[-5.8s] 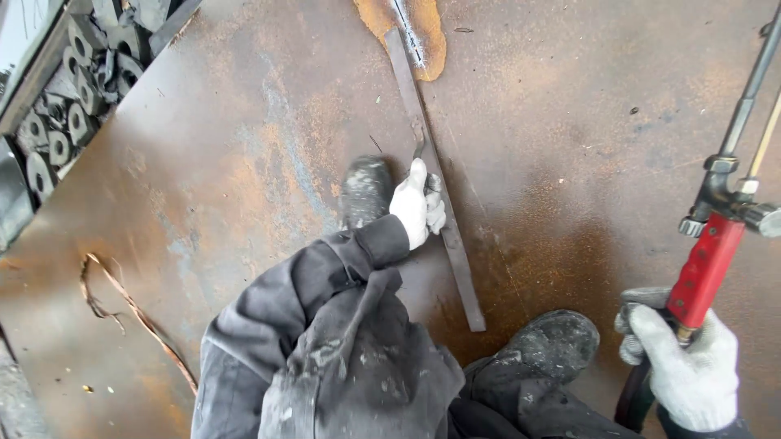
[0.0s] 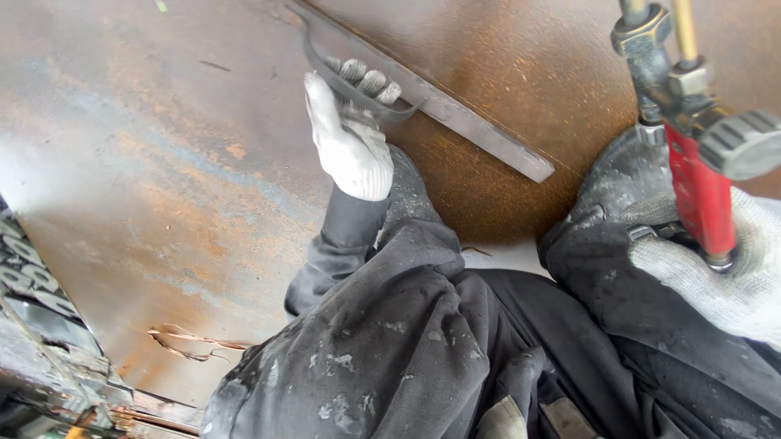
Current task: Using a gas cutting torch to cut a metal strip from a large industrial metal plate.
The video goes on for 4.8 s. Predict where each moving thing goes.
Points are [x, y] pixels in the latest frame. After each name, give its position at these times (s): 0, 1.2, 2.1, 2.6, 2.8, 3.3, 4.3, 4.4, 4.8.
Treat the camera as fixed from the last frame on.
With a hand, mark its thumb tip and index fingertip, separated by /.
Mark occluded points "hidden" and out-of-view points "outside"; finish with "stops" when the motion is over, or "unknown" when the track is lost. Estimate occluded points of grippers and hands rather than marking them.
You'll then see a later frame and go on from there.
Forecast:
flat metal guide bar with handle: [397, 80] [319, 66] [319, 66] [319, 66] [319, 66] [400, 96] [415, 110] [323, 60] [323, 60]
gas cutting torch with red handle: [693, 132] [366, 62] [375, 65] [378, 65] [391, 56] [343, 59] [352, 64] [364, 50] [355, 47]
left hand: [305, 84]/[334, 66] [357, 87]/[303, 37] [363, 81]/[332, 40] [368, 81]/[329, 43] [413, 147]/[396, 133] [511, 159]/[523, 144] [518, 166]/[523, 157] [506, 177]/[513, 163] [365, 107]/[297, 69]
right hand: [631, 247]/[628, 204] [446, 145]/[475, 122] [453, 144]/[479, 114] [453, 144]/[478, 116] [454, 143]/[479, 117] [434, 145]/[463, 116] [430, 146]/[453, 121] [430, 142]/[455, 120] [422, 138]/[453, 114]

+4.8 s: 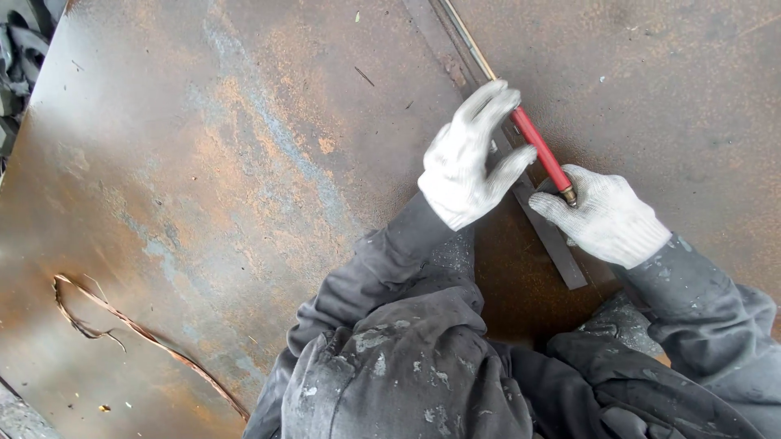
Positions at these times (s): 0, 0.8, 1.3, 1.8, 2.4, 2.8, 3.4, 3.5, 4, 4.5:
gas cutting torch with red handle: [512, 107] [521, 121] [521, 120] [523, 118] [519, 118] stops
left hand: [534, 156]/[516, 101] [534, 119]/[536, 75] [536, 119]/[538, 75] [539, 119]/[541, 76] [532, 121]/[536, 77] [532, 121]/[533, 79] [536, 126]/[532, 88] stops

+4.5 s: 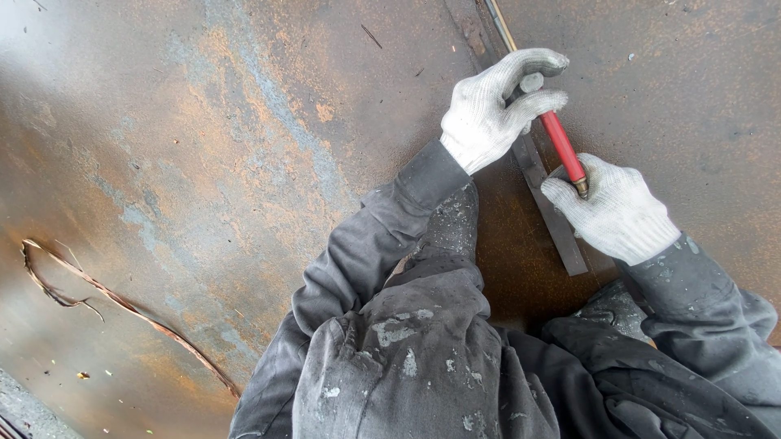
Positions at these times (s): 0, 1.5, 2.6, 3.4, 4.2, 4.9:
gas cutting torch with red handle: [537, 93] [540, 99] [540, 103] [542, 106] [543, 111] [543, 115]
left hand: [559, 106]/[556, 61] [561, 115]/[557, 65] [562, 118]/[559, 69] [566, 124]/[562, 73] [566, 129]/[564, 79] [567, 131]/[566, 83]
right hand: [547, 188]/[570, 182] [547, 195]/[570, 192] [548, 199]/[571, 194] [551, 203]/[568, 195] [551, 206]/[573, 202] [551, 209]/[566, 203]

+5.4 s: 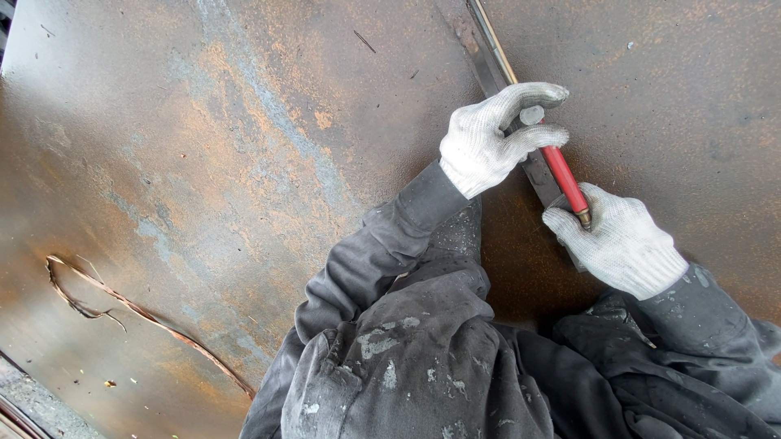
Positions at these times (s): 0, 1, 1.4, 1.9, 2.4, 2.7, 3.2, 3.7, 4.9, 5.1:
gas cutting torch with red handle: [537, 124] [539, 128] [543, 130] [542, 132] [544, 133] [547, 135] [549, 136] [550, 137] [551, 142] [551, 144]
left hand: [561, 144]/[558, 92] [562, 146]/[559, 96] [564, 149]/[562, 99] [563, 150]/[559, 102] [565, 154]/[562, 102] [566, 154]/[565, 104] [569, 156]/[568, 105] [569, 158]/[569, 107] [563, 155]/[568, 112] [562, 156]/[567, 114]
right hand: [548, 217]/[567, 210] [548, 219]/[565, 214] [552, 222]/[570, 218] [553, 224]/[572, 217] [553, 224]/[571, 222] [556, 226]/[574, 223] [553, 225]/[578, 231] [554, 226]/[576, 230] [556, 231]/[577, 233] [558, 235]/[577, 228]

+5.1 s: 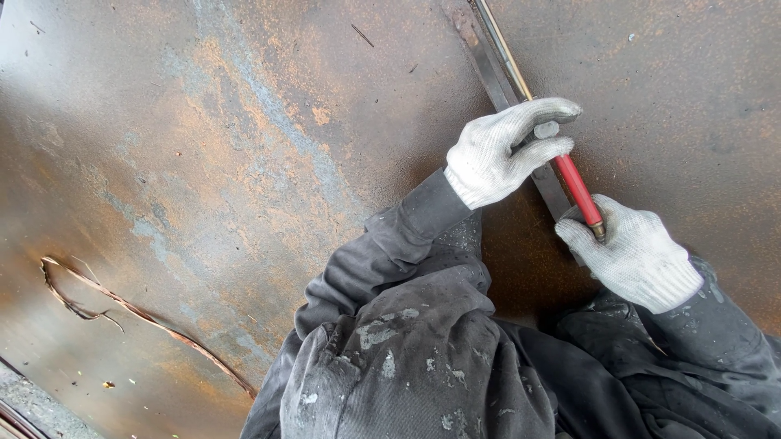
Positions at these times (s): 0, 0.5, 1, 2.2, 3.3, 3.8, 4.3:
gas cutting torch with red handle: [552, 139] [553, 142] [554, 145] [558, 149] [561, 157] stops
left hand: [563, 151]/[568, 109] [565, 155]/[570, 112] [568, 157]/[572, 113] [569, 164]/[577, 120] [574, 170]/[583, 127] [575, 174]/[582, 131] [575, 178]/[584, 135]
right hand: [561, 231]/[580, 223] [561, 233]/[580, 223] [560, 235]/[582, 226] [562, 238]/[584, 228] [566, 242]/[585, 233] [566, 245]/[587, 236] [568, 246]/[590, 238]

